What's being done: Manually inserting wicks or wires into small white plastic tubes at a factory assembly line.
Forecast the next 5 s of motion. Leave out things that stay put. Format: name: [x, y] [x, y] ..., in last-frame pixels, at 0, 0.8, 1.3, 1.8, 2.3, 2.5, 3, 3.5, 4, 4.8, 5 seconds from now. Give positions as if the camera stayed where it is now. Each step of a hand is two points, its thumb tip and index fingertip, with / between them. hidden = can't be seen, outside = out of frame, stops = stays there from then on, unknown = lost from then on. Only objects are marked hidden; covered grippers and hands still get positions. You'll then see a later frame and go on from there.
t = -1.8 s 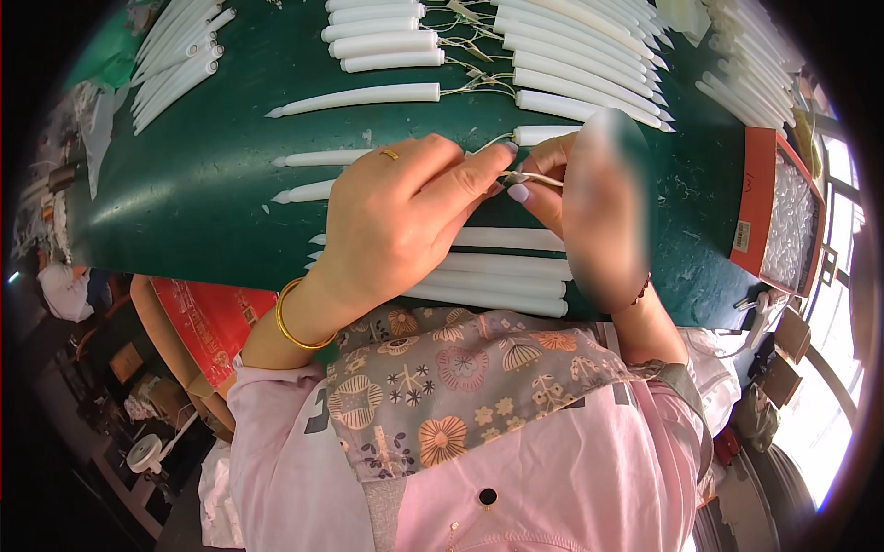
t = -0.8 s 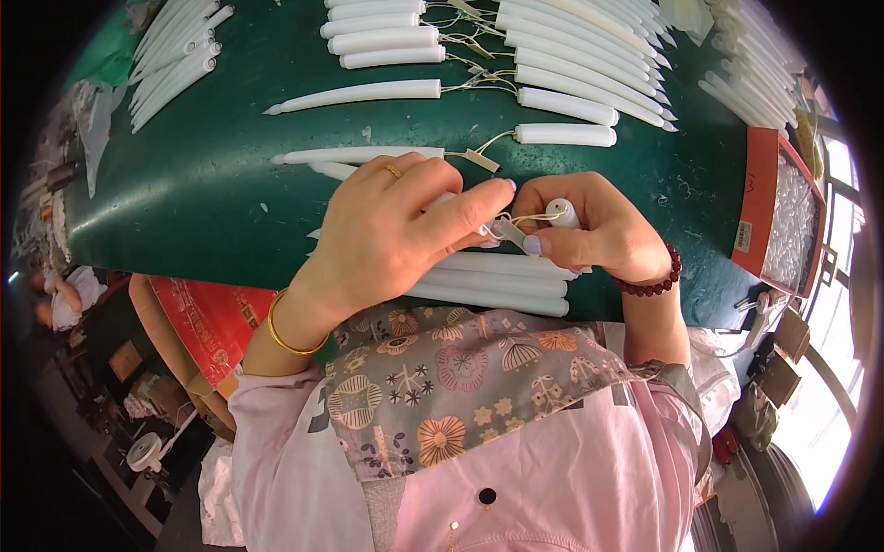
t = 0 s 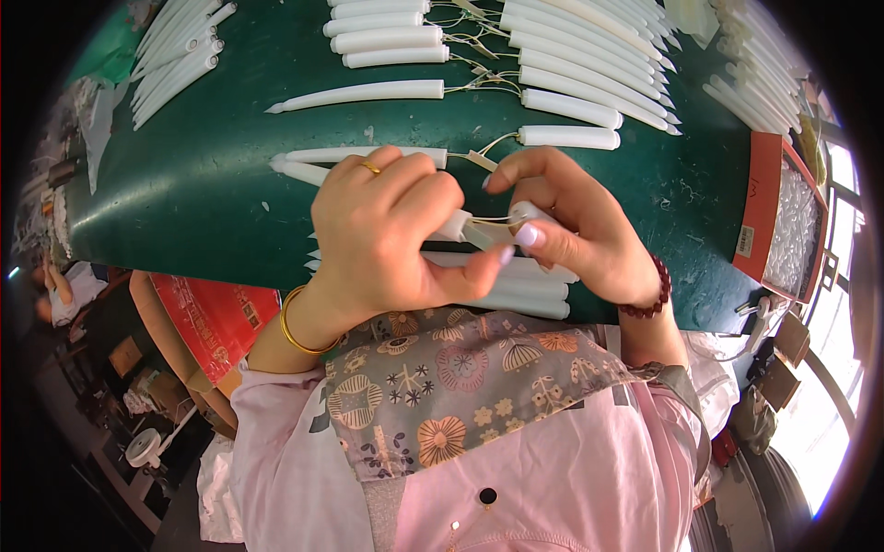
white two-part wired candle: [453, 224] [439, 195] [440, 214] [430, 251] [437, 228] [453, 225] stops
white two-part wired candle: [437, 156] [437, 156] [437, 156] [437, 156] [437, 156] [437, 156] [446, 154] [456, 178] [476, 176] [467, 198] [472, 204]
left hand: [486, 236]/[432, 219] [440, 209]/[456, 169] [451, 228]/[469, 190] [457, 266]/[462, 230] [456, 253]/[473, 216] [469, 243]/[476, 200] [469, 183]/[468, 136] [486, 171]/[484, 167] [477, 192]/[495, 150] [491, 246]/[478, 191] [495, 236]/[460, 204]
right hand: [500, 246]/[494, 203] [522, 230]/[486, 198] [514, 238]/[508, 200] [508, 272]/[501, 234] [507, 257]/[505, 221] [518, 231]/[518, 196] [555, 178]/[538, 148] [512, 201]/[511, 170] [535, 169]/[534, 181] [515, 218]/[516, 211] [505, 218]/[507, 211]

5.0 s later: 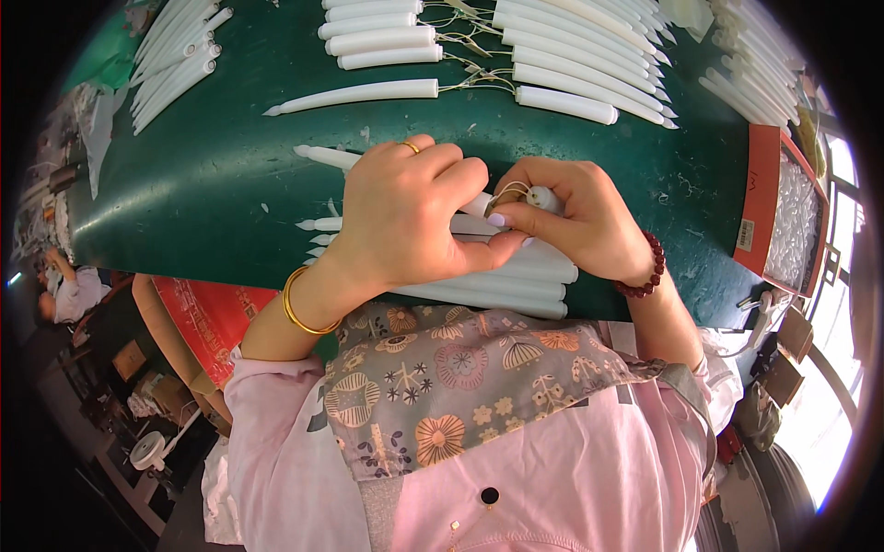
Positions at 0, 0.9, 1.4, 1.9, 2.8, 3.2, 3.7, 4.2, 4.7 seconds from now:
white two-part wired candle: [467, 201] [441, 166] [447, 165] [452, 181] [435, 213] [430, 222] [454, 197] stops
white two-part wired candle: [434, 88] [434, 88] [434, 88] [434, 88] [434, 88] [434, 88] [434, 88] [451, 94] [456, 131]
left hand: [492, 233]/[455, 201] [468, 178]/[435, 168] [461, 185]/[468, 145] [462, 202]/[460, 170] [459, 230]/[462, 195] [459, 241]/[473, 203] [470, 147]/[444, 121] [466, 122]/[461, 95] [468, 135]/[480, 115]
right hand: [501, 215]/[503, 208] [518, 205]/[499, 145] [529, 195]/[496, 151] [539, 221]/[500, 183] [521, 240]/[508, 202] [529, 243]/[518, 204] [536, 149]/[538, 119] [529, 162]/[521, 133] [526, 143]/[530, 118]

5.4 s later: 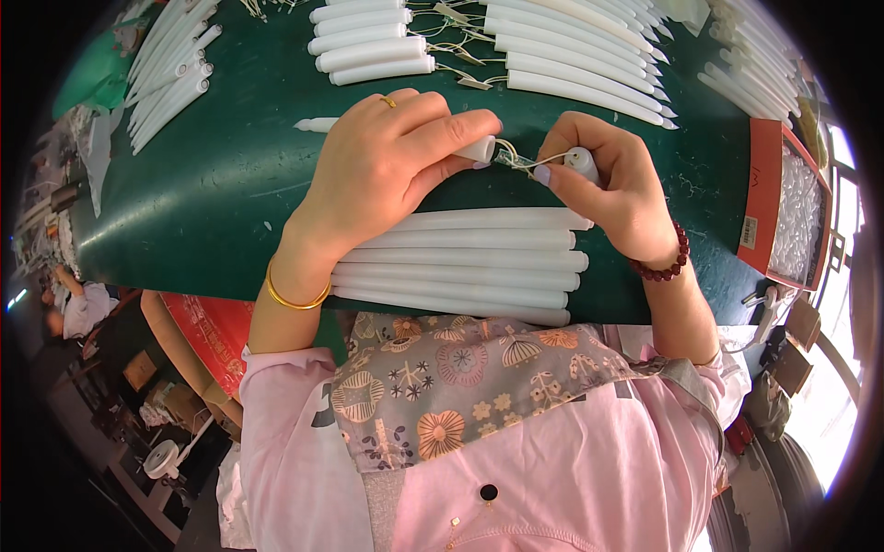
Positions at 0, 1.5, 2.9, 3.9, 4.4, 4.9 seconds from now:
white two-part wired candle: [467, 146] [442, 158] [460, 154] [468, 182] [460, 147] [471, 185]
left hand: [454, 160]/[496, 124] [477, 154]/[435, 157] [469, 166]/[487, 126] [488, 201]/[500, 168] [472, 176]/[466, 133] [478, 204]/[452, 182]
right hand: [538, 178]/[546, 176] [517, 189]/[509, 120] [533, 182]/[515, 140] [540, 205]/[531, 168] [553, 166]/[560, 131] [532, 205]/[552, 179]

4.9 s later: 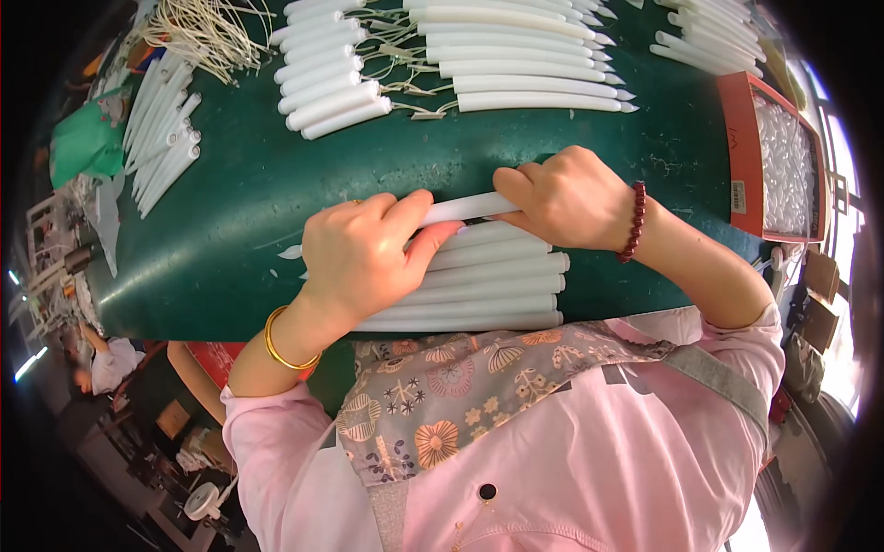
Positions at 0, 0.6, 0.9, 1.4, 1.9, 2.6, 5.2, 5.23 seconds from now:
white two-part wired candle: [442, 211] [412, 169] [401, 200] [398, 177] [387, 185] hidden hidden hidden
bunch of white taper candles: [445, 290] [445, 290] [445, 290] [424, 250] [408, 238] [177, 222] [163, 203] [163, 203]
left hand: [451, 227]/[423, 211] [371, 195]/[381, 162] [370, 220]/[372, 191] [431, 236]/[399, 159] [408, 286]/[432, 196] [167, 234]/[155, 193] unknown
right hand: [507, 217]/[520, 189] [528, 168]/[495, 139] [532, 196]/[499, 165] [502, 261]/[488, 148] [491, 239]/[495, 145] [513, 189]/[494, 177] [573, 178]/[586, 98] [592, 184]/[595, 124]

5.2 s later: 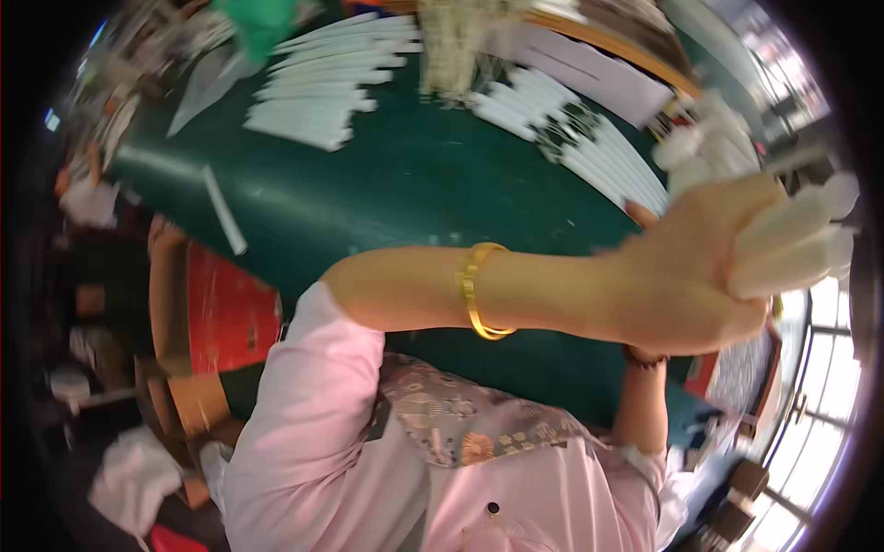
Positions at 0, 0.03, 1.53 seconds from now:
small handful of white candles: [780, 241] [759, 220] hidden
left hand: [741, 301]/[767, 226] [745, 307]/[770, 223] [437, 244]/[466, 184]
right hand: [604, 310]/[636, 268] [610, 321]/[631, 285] [525, 284]/[540, 190]

